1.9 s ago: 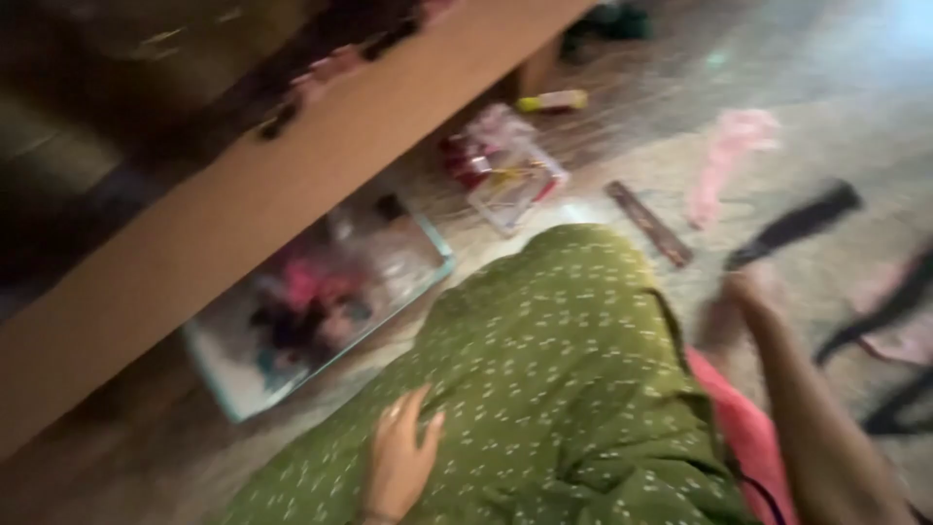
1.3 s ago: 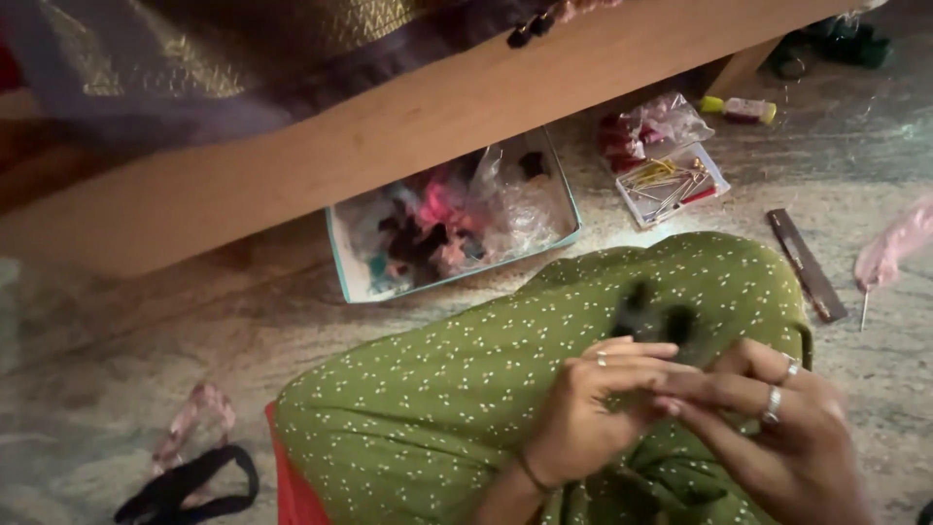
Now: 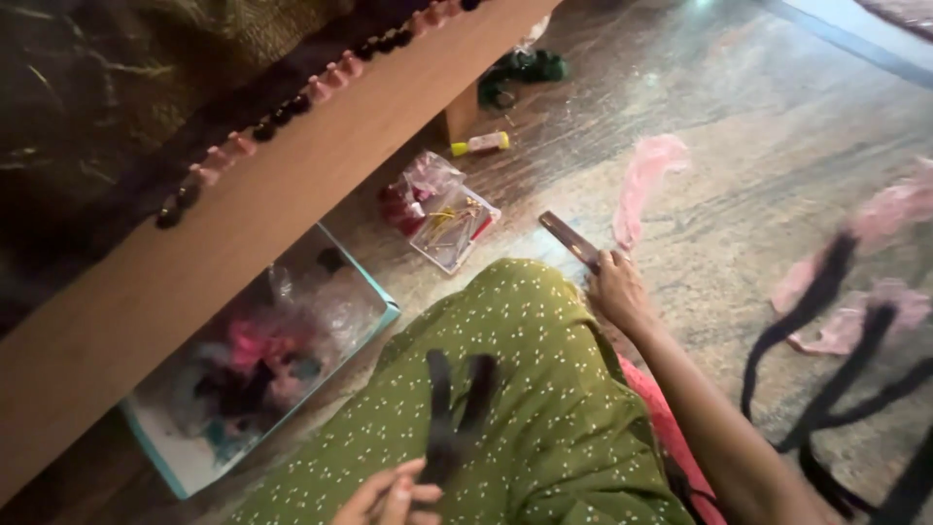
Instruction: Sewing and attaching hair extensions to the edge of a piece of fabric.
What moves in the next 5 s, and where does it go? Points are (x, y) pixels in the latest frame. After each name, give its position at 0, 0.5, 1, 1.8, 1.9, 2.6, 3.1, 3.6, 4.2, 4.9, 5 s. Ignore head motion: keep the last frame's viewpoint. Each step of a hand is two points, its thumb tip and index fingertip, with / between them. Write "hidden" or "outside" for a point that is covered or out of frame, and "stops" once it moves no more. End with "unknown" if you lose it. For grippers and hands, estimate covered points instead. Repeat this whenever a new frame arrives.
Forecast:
black thread bundle: (453, 419) (490, 381) (537, 333) (507, 351) (502, 353) (500, 352) (495, 364) (496, 358) (506, 371) (237, 332) (234, 339)
brown comb: (574, 245) (614, 255) hidden hidden hidden (568, 257) hidden hidden hidden hidden hidden
left hand: (403, 480)/(414, 466) (521, 239)/(549, 221) (494, 391)/(508, 382) (444, 387)/(441, 370) (443, 390)/(441, 376) (434, 407)/(429, 394) (427, 415)/(425, 402) (442, 415)/(437, 403) (434, 421)/(431, 420) (137, 308)/(139, 294) (131, 308)/(146, 306)
right hand: (593, 270)/(601, 261) (616, 283)/(621, 278) (601, 311)/(602, 299) (551, 349)/(530, 329) (588, 312)/(586, 308) (593, 315)/(589, 311) (588, 310)/(591, 301) (565, 369)/(534, 351) (595, 381)/(588, 361) (265, 315)/(255, 312) (248, 314)/(233, 302)

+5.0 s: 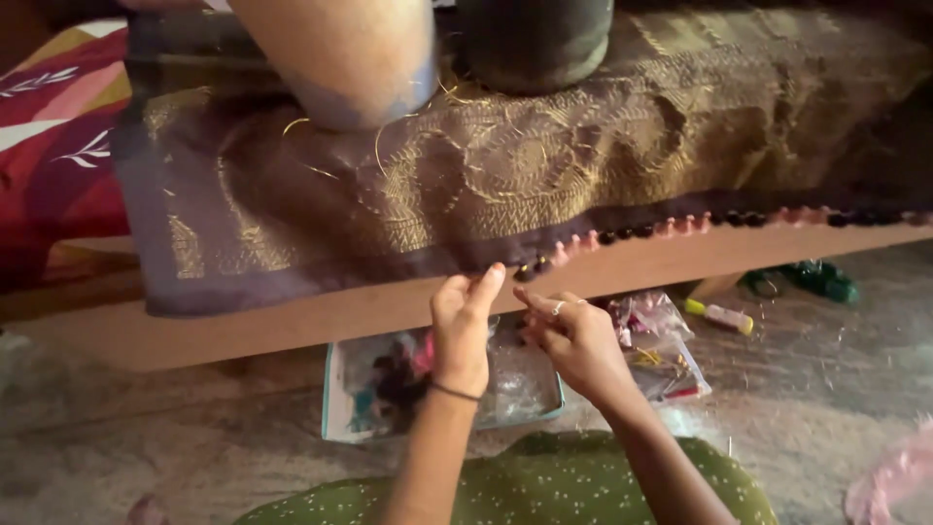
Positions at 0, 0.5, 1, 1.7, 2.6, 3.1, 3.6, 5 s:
black thread bundle: (525, 329) (508, 346) (522, 329) (528, 344) (523, 325) (556, 323) (531, 284) (542, 372)
left hand: (488, 273)/(492, 275) (493, 287)/(495, 285) (497, 291)/(501, 288) (507, 294)/(510, 297) (490, 261)/(506, 310) (538, 291)/(543, 272) (512, 291)/(535, 274) (523, 292)/(502, 305)
right hand: (532, 316)/(523, 301) (518, 302)/(511, 296) (524, 298)/(517, 291) (519, 300)/(517, 278) (550, 276)/(535, 280) (568, 250)/(572, 247) (548, 132)/(539, 141) (570, 493)/(577, 505)

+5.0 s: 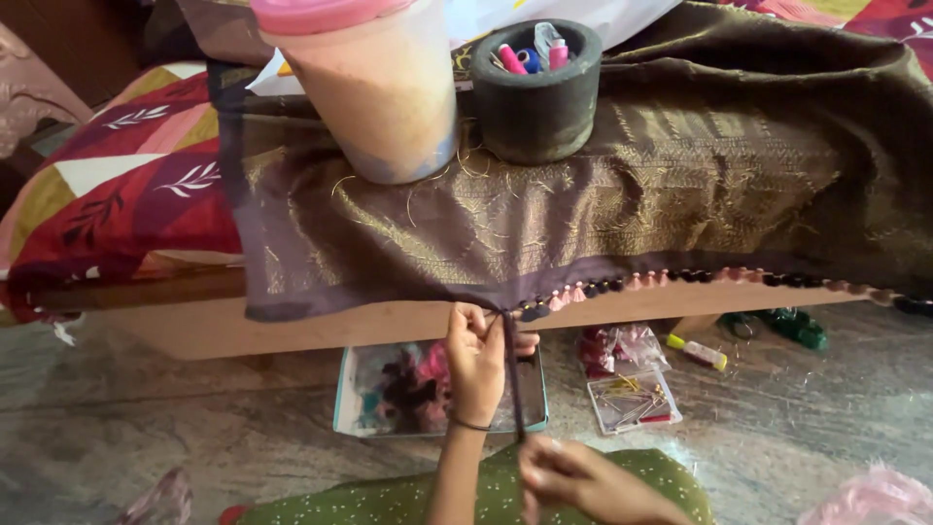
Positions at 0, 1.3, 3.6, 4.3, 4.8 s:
black thread bundle: (515, 379) (522, 347) (514, 358) (519, 356) (522, 342)
left hand: (504, 314)/(487, 323) (514, 307)/(524, 312) (517, 304)/(529, 312) (515, 299)/(521, 301) (517, 297)/(526, 301)

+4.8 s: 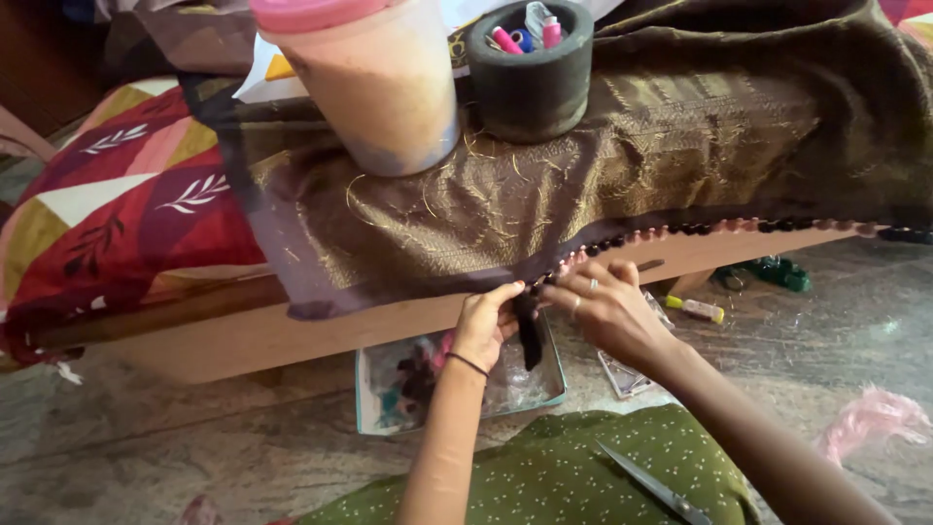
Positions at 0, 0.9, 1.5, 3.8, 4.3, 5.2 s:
black thread bundle: (528, 330) (530, 333) (522, 339) (526, 326) (525, 318) (503, 308)
left hand: (518, 286)/(526, 289) (528, 294)/(541, 300) (521, 317)/(523, 313) (518, 294)/(515, 291) (516, 292)/(517, 288) (510, 311)/(514, 314)
right hand: (578, 314)/(552, 292) (579, 365)/(571, 358) (517, 299)/(514, 321) (755, 454)/(737, 466) unknown

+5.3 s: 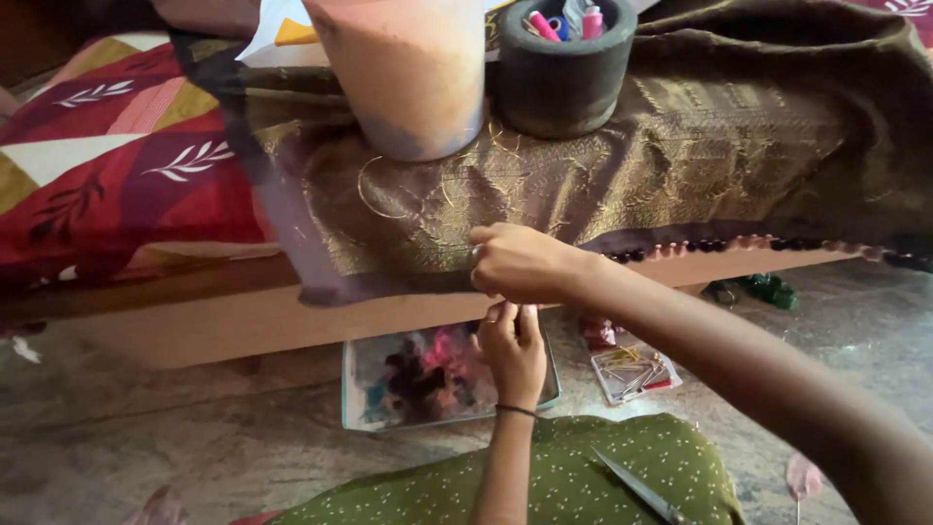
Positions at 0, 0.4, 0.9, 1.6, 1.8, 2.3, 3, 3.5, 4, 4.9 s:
black thread bundle: (528, 298) (530, 298) (520, 319) (537, 330) (515, 324) (518, 330) (533, 313) (556, 337) stops
left hand: (532, 303)/(533, 308) (530, 304)/(534, 303) (530, 300)/(538, 300) (528, 306)/(541, 305) (527, 304)/(532, 303) (528, 306)/(525, 303) (556, 293)/(542, 294) (539, 294)/(536, 298) (544, 303)/(541, 286) (541, 293)/(535, 292)
right hand: (493, 280)/(506, 279) (530, 296)/(524, 283) (559, 289)/(538, 279) (543, 308)/(538, 301) (560, 301)/(547, 293) (531, 309)/(536, 300) (569, 308)/(557, 288) (547, 283)/(544, 284) (546, 286)/(539, 289) (553, 300)/(546, 291)

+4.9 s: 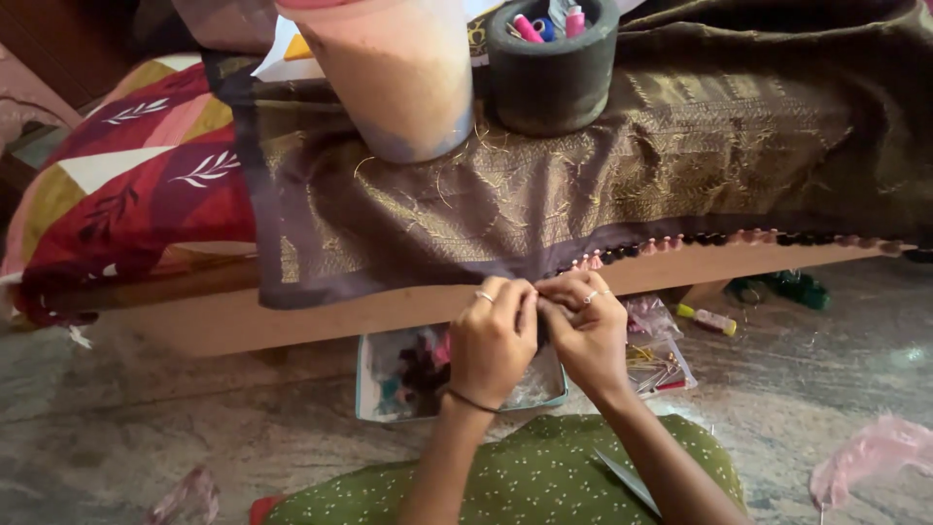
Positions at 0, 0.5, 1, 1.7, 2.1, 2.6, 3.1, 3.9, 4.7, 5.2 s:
black thread bundle: (541, 330) (529, 330) (541, 326) (535, 319) (531, 325) (531, 323) (533, 325) (555, 326) (536, 306) (522, 273)
black-handled scissors: (641, 491) (641, 491) (641, 491) (641, 491) (641, 491) (641, 491) (641, 491) (641, 491) (674, 495) (651, 395)
short gold thread: hidden hidden hidden (522, 286) (515, 285) (522, 288) (531, 287) hidden (511, 269) (513, 273)
left hand: (528, 290)/(523, 288) (512, 281)/(507, 288) (533, 290)/(526, 285) (519, 289)/(514, 288) (508, 292)/(506, 291) (513, 292)/(513, 292) (517, 291)/(516, 290) (527, 282)/(542, 286) (498, 280)/(501, 277) (503, 285)/(505, 285)
right hand: (543, 297)/(537, 288) (548, 294)/(551, 298) (550, 282)/(545, 273) (548, 292)/(540, 285) (537, 299)/(533, 286) (533, 301)/(528, 295) (545, 293)/(542, 296) (589, 296)/(588, 295) outside (679, 459)/(668, 438)

